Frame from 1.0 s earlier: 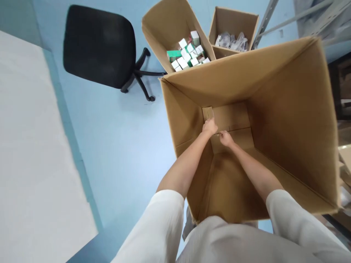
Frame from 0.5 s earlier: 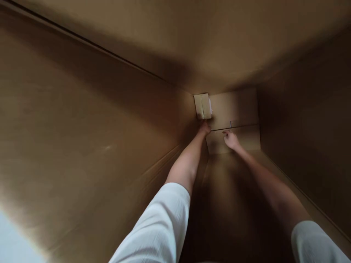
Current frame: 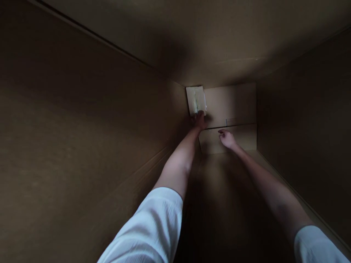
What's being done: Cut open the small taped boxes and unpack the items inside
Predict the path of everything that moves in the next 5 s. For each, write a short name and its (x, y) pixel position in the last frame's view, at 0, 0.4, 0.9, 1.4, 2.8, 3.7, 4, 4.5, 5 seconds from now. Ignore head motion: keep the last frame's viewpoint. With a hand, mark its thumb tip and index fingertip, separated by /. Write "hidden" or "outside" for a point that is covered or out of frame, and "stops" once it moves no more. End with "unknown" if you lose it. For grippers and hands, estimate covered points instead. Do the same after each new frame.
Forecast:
plain brown taped box: (196, 101) (204, 111) (196, 102) (197, 111) (197, 114) (213, 115) (244, 119) outside hidden
left hand: (207, 124)/(206, 113) (210, 140)/(213, 128) (206, 129)/(203, 117) (207, 140)/(207, 126) (202, 130)/(197, 123) (211, 130)/(203, 115) (239, 142)/(228, 115) unknown
right hand: (220, 135)/(217, 132) (220, 132)/(218, 125) (207, 125)/(208, 114) (219, 132)/(219, 124) (201, 131)/(199, 118) unknown

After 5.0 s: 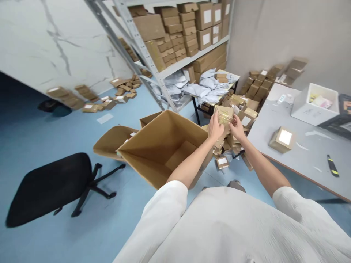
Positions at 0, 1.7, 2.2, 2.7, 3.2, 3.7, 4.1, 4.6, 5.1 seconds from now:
plain brown taped box: (224, 118) (262, 130) (266, 128) (266, 126) stops
small taped box with white label: (282, 140) (282, 140) (281, 138) (280, 137) (281, 135) (304, 144) (306, 144) (303, 146) (308, 139)
left hand: (220, 125)/(218, 109) (263, 127)/(257, 126) (266, 137)/(267, 132) (266, 136)/(269, 131) (273, 141)/(277, 137) (292, 151)/(297, 146) (293, 147)/(293, 140) (293, 143)/(290, 136) (297, 136)/(295, 136)

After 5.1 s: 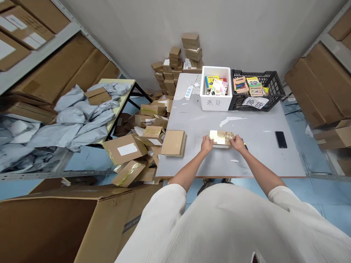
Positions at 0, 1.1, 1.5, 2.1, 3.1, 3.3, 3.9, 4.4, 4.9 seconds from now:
small taped box with white label: (221, 139) (222, 142) (225, 144) (226, 137) (216, 131) (224, 132) (212, 130) (218, 137) (221, 140)
left hand: (212, 139)/(211, 139) (215, 144)/(210, 135) (216, 145)/(215, 134) (218, 144)/(221, 139) (209, 133)/(210, 127) (217, 136)/(219, 130) (210, 131)/(207, 127) (209, 140)/(206, 134) (211, 143)/(209, 138)
right hand: (230, 139)/(233, 138) (232, 144)/(234, 137) (232, 144)/(232, 136) (234, 140)/(236, 138) (222, 134)/(223, 128) (229, 135)/(231, 129) (222, 137)/(223, 134) (229, 142)/(229, 138) (245, 146)/(243, 144)

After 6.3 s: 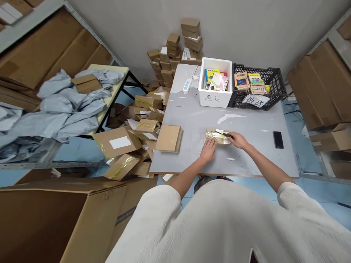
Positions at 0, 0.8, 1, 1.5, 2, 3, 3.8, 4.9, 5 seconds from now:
small taped box with white label: (218, 137) (217, 138) (217, 138) (218, 138) (220, 138) (220, 138) (210, 138) stops
black and yellow utility knife: (227, 135) (218, 136) (218, 136) (220, 137) (230, 138) (247, 141) (232, 141) (234, 146) (236, 143)
left hand: (214, 152)/(218, 141) (214, 155)/(219, 142) (214, 155)/(219, 142) (213, 155)/(218, 143) (213, 154)/(218, 142) (223, 145)/(225, 140) (212, 145)/(215, 139) (212, 145)/(216, 138) (213, 144)/(216, 136)
right hand: (228, 137)/(226, 135) (220, 138)/(219, 137) (218, 138)/(219, 138) (221, 138)/(221, 139) (232, 139)/(231, 140) (247, 143)/(244, 141) (230, 143)/(230, 144) (232, 145)/(232, 147) (233, 143)/(234, 145)

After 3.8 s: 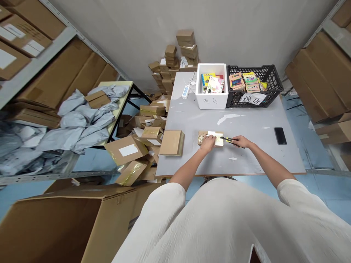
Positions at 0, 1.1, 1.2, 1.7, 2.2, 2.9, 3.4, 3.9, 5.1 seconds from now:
small taped box with white label: (211, 139) (210, 138) (211, 138) (211, 138) (211, 138) (211, 139) (212, 136) (216, 134) (212, 139)
black and yellow utility knife: (231, 140) (234, 144) (235, 142) (233, 142) (231, 141) (226, 133) (222, 133) (231, 136) (232, 138)
left hand: (213, 146)/(216, 139) (214, 146)/(217, 138) (214, 145)/(217, 136) (213, 138)/(215, 130) (212, 138)/(215, 131) (216, 143)/(214, 133) (208, 140)/(208, 135) (223, 144)/(219, 132) (216, 146)/(220, 139)
right hand: (230, 142)/(231, 144) (232, 144)/(233, 146) (234, 142)/(235, 144) (233, 143)/(230, 141) (231, 143)/(229, 139) (226, 135)/(225, 132) (221, 135)/(221, 134) (227, 135)/(230, 135) (232, 139)/(231, 139)

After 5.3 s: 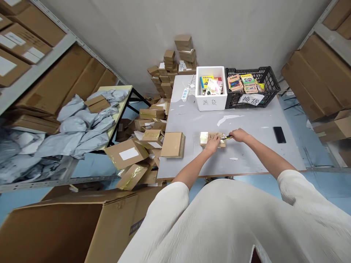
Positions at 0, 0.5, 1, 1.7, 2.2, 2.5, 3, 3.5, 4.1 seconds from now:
small taped box with white label: (213, 140) (212, 140) (213, 140) (213, 139) (212, 140) (213, 140) (213, 141) (215, 142) (219, 145)
black and yellow utility knife: (230, 137) (231, 140) (236, 145) (235, 142) (234, 141) (235, 141) (236, 140) (233, 139) (234, 136)
left hand: (215, 147)/(220, 140) (216, 146)/(221, 139) (216, 145)/(220, 140) (216, 139)/(219, 133) (217, 138)/(219, 132) (217, 139)/(219, 133) (217, 139)/(220, 133) (211, 149)/(208, 136) (211, 141)/(207, 134)
right hand: (229, 137)/(230, 138) (232, 142)/(234, 144) (232, 145)/(235, 146) (234, 144)/(231, 141) (234, 144)/(231, 140) (235, 143)/(232, 139) (236, 142)/(234, 137) (233, 142)/(232, 138) (231, 138)/(232, 136)

